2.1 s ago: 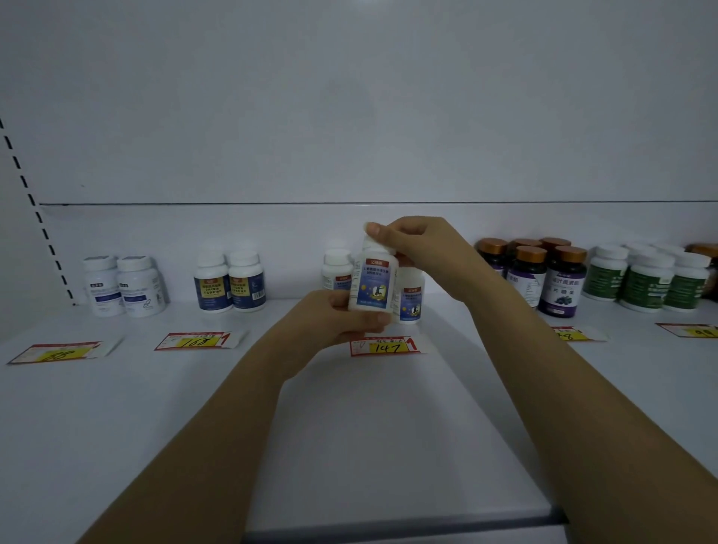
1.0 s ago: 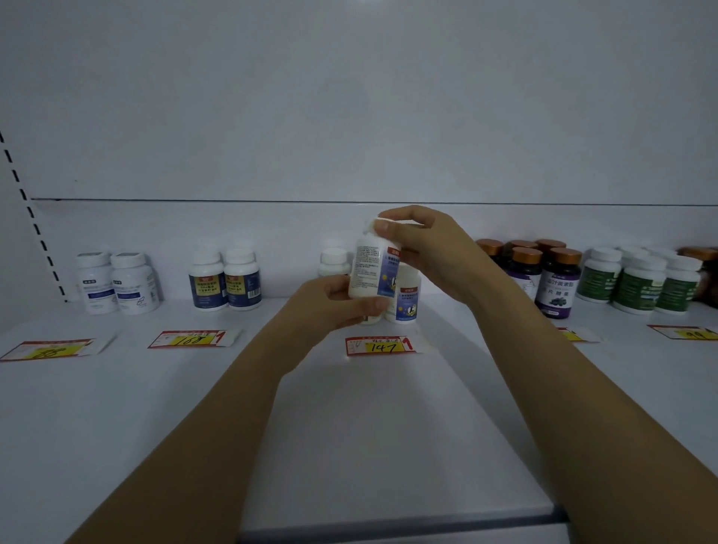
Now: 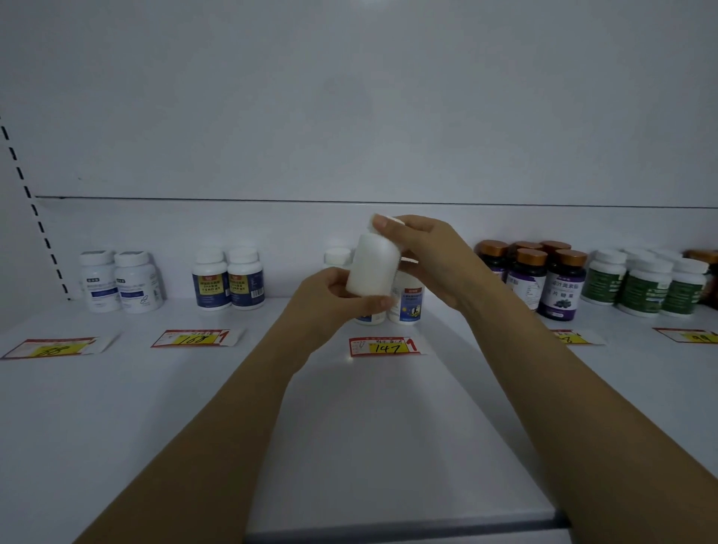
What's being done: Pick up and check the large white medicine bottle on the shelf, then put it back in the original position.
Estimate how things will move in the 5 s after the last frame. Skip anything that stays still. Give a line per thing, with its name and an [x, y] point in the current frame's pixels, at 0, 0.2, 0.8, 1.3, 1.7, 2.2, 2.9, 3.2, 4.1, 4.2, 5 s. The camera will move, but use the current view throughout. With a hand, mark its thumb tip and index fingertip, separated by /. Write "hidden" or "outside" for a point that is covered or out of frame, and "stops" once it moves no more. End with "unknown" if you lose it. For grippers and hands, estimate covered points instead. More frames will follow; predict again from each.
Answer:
white medicine bottle with blue label: [375, 260] [380, 257] [376, 252] [377, 255] [379, 258] [377, 256] [380, 230] [385, 282] [384, 249] [382, 250] [368, 214]
left hand: [391, 295]/[371, 273] [393, 297]/[380, 281] [388, 290]/[373, 268] [391, 293]/[373, 271] [391, 296]/[379, 275] [386, 299]/[373, 265] [389, 281]/[375, 248] [386, 263]/[390, 302] [397, 299]/[376, 265] [396, 299]/[375, 264] [350, 302]/[333, 284]
right hand: [375, 220]/[369, 231] [387, 219]/[371, 226] [381, 214]/[369, 222] [380, 219]/[372, 236] [378, 222]/[370, 231] [373, 231]/[370, 229] [380, 206]/[381, 193] [379, 237]/[380, 269] [384, 222]/[381, 204] [384, 223]/[379, 206] [359, 183]/[372, 179]

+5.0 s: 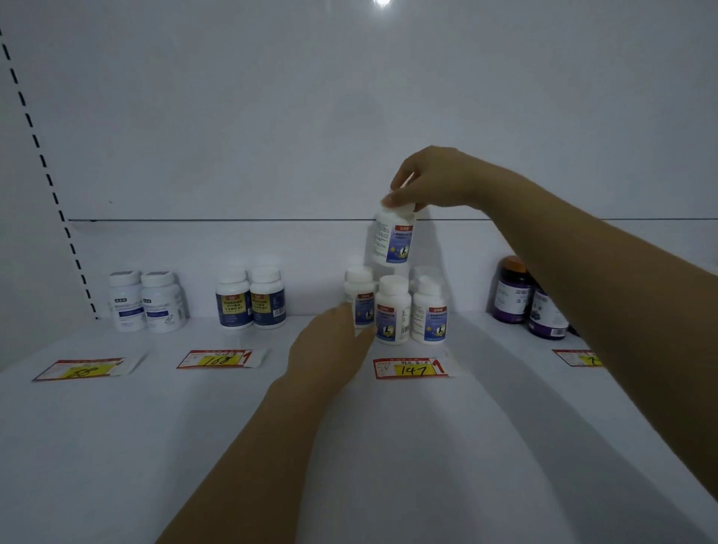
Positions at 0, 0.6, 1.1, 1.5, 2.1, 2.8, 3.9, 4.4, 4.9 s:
white medicine bottle with blue label: [394, 234] [390, 274] [389, 281] stops
white medicine bottle with blue label: [424, 275] [424, 275] [424, 275] [424, 275] [416, 244] [422, 297] [416, 281] [411, 277] [428, 288]
left hand: [375, 322]/[356, 304] [362, 348]/[339, 324] [362, 348]/[339, 325] [363, 348]/[340, 325] [420, 314]/[398, 293] [433, 339]/[432, 337] [427, 329]/[422, 298] [416, 327]/[410, 290] [436, 336]/[424, 312]
right hand: [383, 202]/[395, 198] [377, 269]/[395, 262] [407, 261]/[422, 251] [410, 271]/[422, 261] [401, 194]/[410, 203] [419, 248]/[410, 264] [424, 238]/[416, 232] [419, 246]/[419, 211] [434, 247]/[426, 252]

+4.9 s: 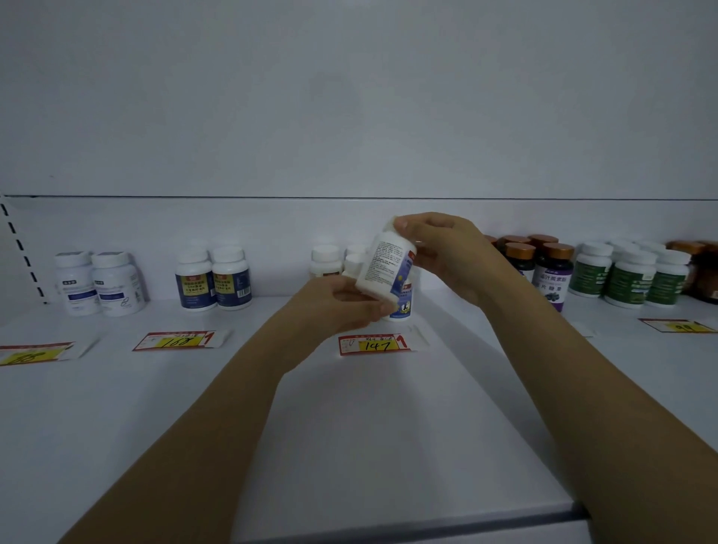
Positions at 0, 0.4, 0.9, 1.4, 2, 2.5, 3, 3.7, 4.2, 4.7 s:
white medicine bottle with blue label: [387, 262] [385, 257] [382, 256] [385, 248] [383, 246] [386, 248] [373, 248] [381, 236] [380, 271] [388, 243]
left hand: [396, 309]/[386, 288] [390, 306]/[383, 283] [398, 307]/[389, 281] [390, 292]/[378, 273] [391, 291]/[378, 264] [395, 295]/[391, 272] [382, 297]/[374, 258] [393, 289]/[385, 259] [369, 243]/[392, 293] [386, 285]/[386, 263]
right hand: [396, 223]/[388, 228] [386, 219]/[372, 223] [387, 218]/[369, 221] [396, 207]/[381, 200] [397, 203]/[381, 208] [403, 214]/[384, 196] [375, 228]/[366, 222] [388, 206]/[378, 206] [378, 232]/[371, 263] [392, 212]/[377, 217]

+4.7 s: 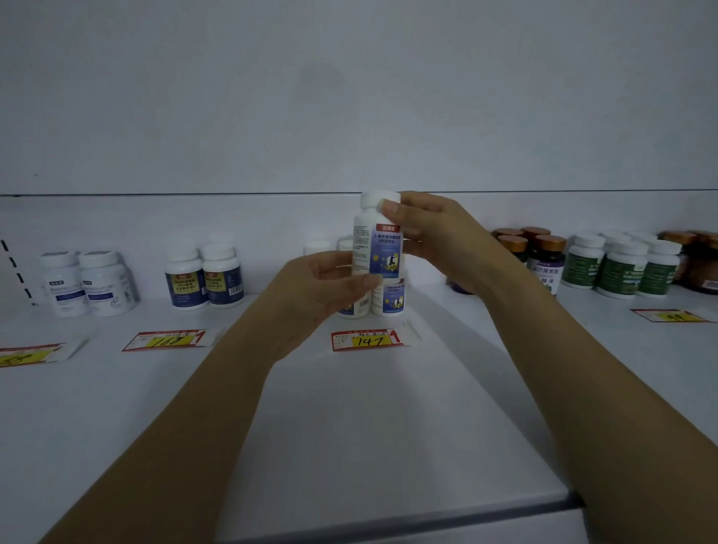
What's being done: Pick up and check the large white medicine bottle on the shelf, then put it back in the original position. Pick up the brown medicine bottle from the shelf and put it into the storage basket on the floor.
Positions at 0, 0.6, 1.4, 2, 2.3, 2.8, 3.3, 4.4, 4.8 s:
white medicine bottle with blue label: [378, 238] [370, 254] [382, 250] stops
brown medicine bottle with orange cap: [513, 249] [513, 249] [513, 249] [513, 249] [513, 249] [513, 249] [609, 278] [691, 240] [692, 235]
left hand: [376, 280]/[377, 258] [381, 297]/[371, 267] [317, 328]/[298, 305] [306, 323]/[288, 304] [369, 298]/[355, 287] [491, 297]/[450, 286] [499, 329]/[463, 305] [573, 290]/[555, 289] [566, 290]/[534, 278]
right hand: [382, 206]/[367, 212] [359, 210]/[359, 217] [382, 235]/[383, 234] [403, 220]/[409, 227] [464, 200]/[459, 203] [511, 224]/[509, 226] [505, 247]/[503, 230] [522, 203]/[514, 222] [531, 195]/[523, 212]

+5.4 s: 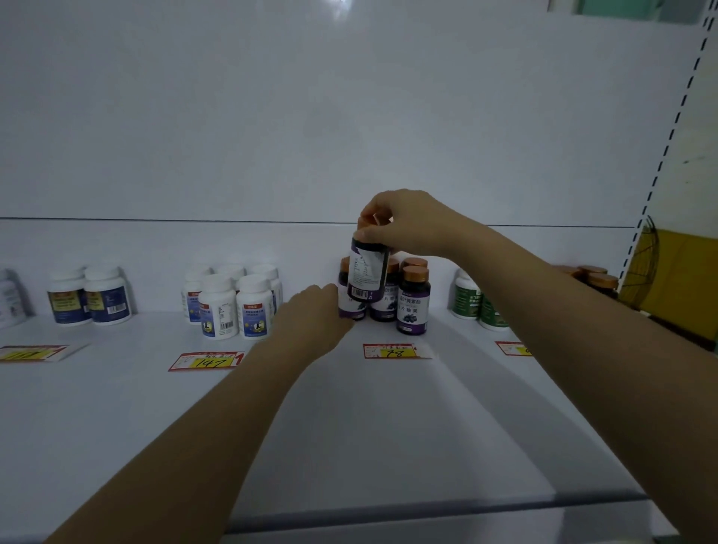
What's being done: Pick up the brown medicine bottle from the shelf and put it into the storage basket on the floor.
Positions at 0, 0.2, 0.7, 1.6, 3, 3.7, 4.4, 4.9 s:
brown medicine bottle with orange cap: [368, 265] [377, 283] [286, 288] hidden outside outside outside outside
left hand: [354, 312]/[334, 293] [348, 328]/[324, 313] [262, 330]/[238, 323] unknown
right hand: [354, 227]/[360, 215] [359, 255]/[369, 243] [263, 256]/[281, 251] unknown

